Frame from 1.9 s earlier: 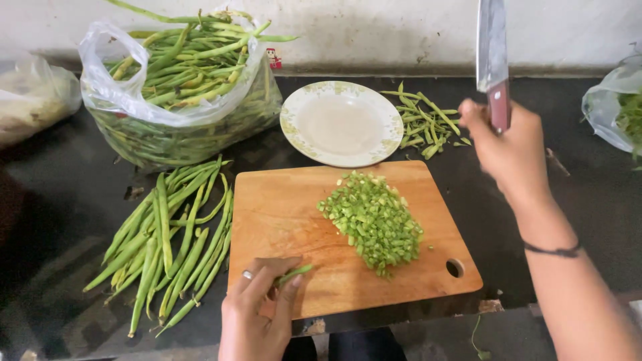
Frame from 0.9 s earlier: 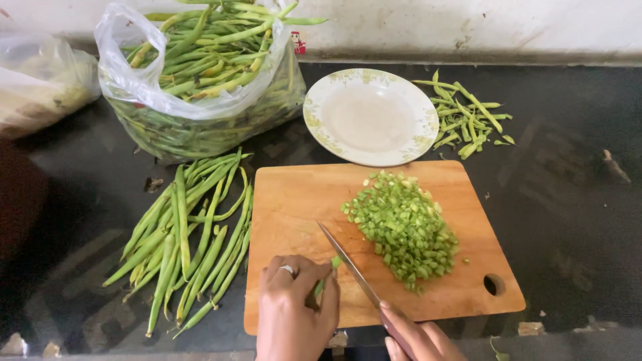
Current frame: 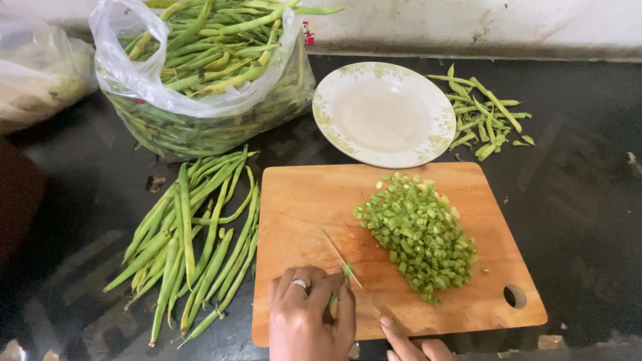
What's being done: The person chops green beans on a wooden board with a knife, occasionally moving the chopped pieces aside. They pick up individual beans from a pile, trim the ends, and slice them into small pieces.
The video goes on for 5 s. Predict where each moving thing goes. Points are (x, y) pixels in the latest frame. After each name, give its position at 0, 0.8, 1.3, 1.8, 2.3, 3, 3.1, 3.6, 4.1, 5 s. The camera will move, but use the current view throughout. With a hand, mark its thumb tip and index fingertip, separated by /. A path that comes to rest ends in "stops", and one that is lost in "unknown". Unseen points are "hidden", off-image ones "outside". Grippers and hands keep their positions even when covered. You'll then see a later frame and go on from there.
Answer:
kitchen knife with reddish-brown handle: (363, 290) (362, 285) (357, 290) (358, 291) (344, 273) (344, 279) (340, 274) (368, 284) (359, 295) (339, 277)
short green bean: (337, 291) (337, 293) (330, 295) (329, 297) (328, 299) (329, 304) (326, 304) (322, 296) stops
left hand: (343, 286)/(340, 277) (344, 287)/(341, 276) (337, 286)/(333, 276) (337, 288)/(332, 281) (338, 291)/(335, 279) (339, 295)/(335, 284) (335, 294)/(334, 284) (332, 286)/(328, 275) (333, 286)/(328, 283) (331, 290)/(326, 282)
right hand: (393, 341)/(388, 325) (383, 337)/(381, 311) (386, 333)/(372, 304) (384, 343)/(381, 311) (380, 332)/(357, 286) (375, 333)/(355, 303) (380, 328)/(354, 289) (397, 336)/(391, 303) (391, 350)/(387, 312) (369, 332)/(351, 289)

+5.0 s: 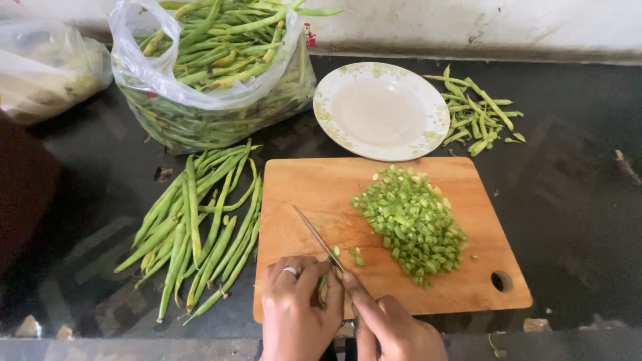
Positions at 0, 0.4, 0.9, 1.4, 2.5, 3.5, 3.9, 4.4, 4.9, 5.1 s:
kitchen knife with reddish-brown handle: (338, 264) (363, 297) (373, 265) (355, 284) (376, 271) (345, 283) (332, 259) (353, 276) (362, 270) (355, 281)
short green bean: (323, 282) (328, 281) (326, 279) (329, 281) (333, 283) (328, 290) (326, 288) (331, 279) (335, 271) (334, 270)
left hand: (331, 274)/(326, 267) (336, 273)/(333, 265) (332, 274)/(330, 270) (334, 278)/(329, 271) (337, 277)/(334, 270) (332, 279)/(331, 272) (331, 280)/(329, 273) (334, 272)/(330, 282) (332, 278)/(329, 272) (330, 278)/(327, 275)
right hand: (366, 315)/(349, 275) (399, 343)/(385, 317) (396, 316)/(391, 280) (385, 338)/(380, 304) (401, 319)/(398, 284) (370, 332)/(363, 312) (359, 315)/(341, 271) (385, 328)/(372, 301) (393, 321)/(394, 289) (385, 336)/(382, 306)

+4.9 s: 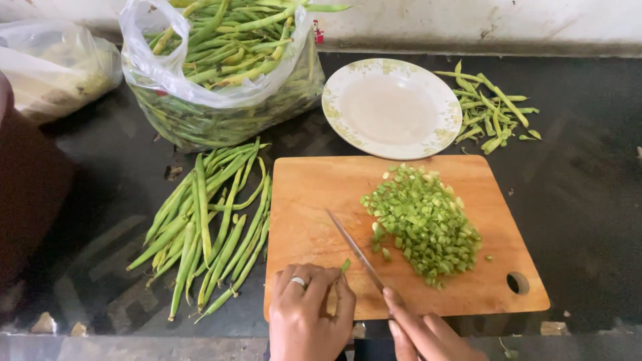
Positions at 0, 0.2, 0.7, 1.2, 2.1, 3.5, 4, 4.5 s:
kitchen knife with reddish-brown handle: (369, 270) (362, 281) (353, 277) (338, 255) (356, 284) hidden hidden (402, 281)
long green bean: (201, 187) (201, 187) (201, 187) (201, 187) (201, 187) (201, 187) (210, 162) (226, 158)
left hand: (339, 278)/(336, 273) (337, 278)/(335, 275) (337, 278)/(336, 274) (338, 283)/(337, 274) (335, 278)/(334, 272) (457, 89)/(428, 82) (242, 198)/(221, 195) (215, 172)/(212, 172)
right hand: (401, 321)/(402, 289) (393, 337)/(390, 306) (384, 324)/(376, 299) (373, 309)/(353, 267) (384, 337)/(380, 305) unknown

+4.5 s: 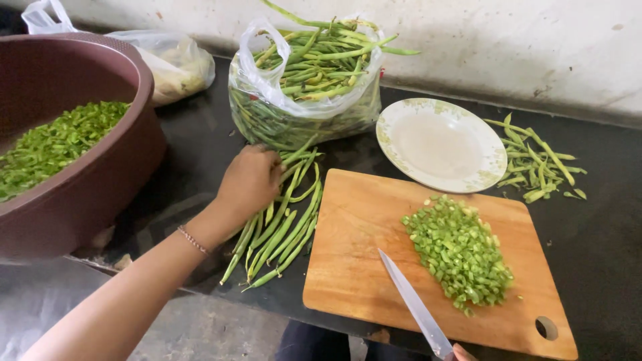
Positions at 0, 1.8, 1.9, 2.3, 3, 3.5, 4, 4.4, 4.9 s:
kitchen knife with reddish-brown handle: (422, 316) hidden hidden (373, 261) (564, 103) (444, 312) (410, 317) (395, 313) (387, 274)
long green bean: (291, 158) (347, 298) (339, 308) (319, 313) (347, 310) (399, 284) (395, 287) (396, 282) (392, 283)
thin yellowish bean end: hidden (374, 257) (377, 259) (377, 264) (550, 145) hidden hidden hidden hidden
left hand: (277, 170)/(274, 170) (360, 309)/(348, 299) (359, 310)/(347, 301) (352, 303)/(336, 301) (346, 331)/(344, 328) (394, 292)/(394, 268) (392, 289)/(394, 275) (393, 286)/(392, 276) (388, 289)/(390, 278)

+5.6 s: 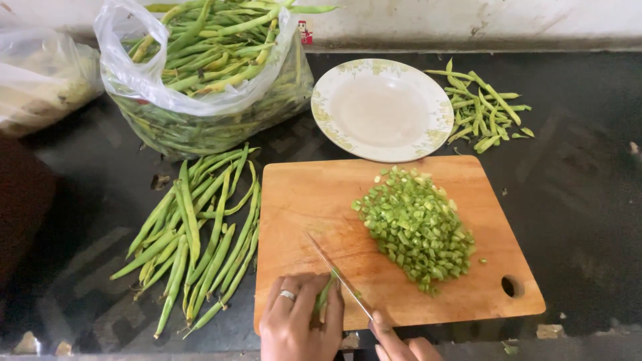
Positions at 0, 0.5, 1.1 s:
kitchen knife with reddish-brown handle: (351, 292) (330, 267) (344, 286)
right hand: (382, 338)/(379, 321) (365, 318)/(352, 284) (373, 333)/(373, 314)

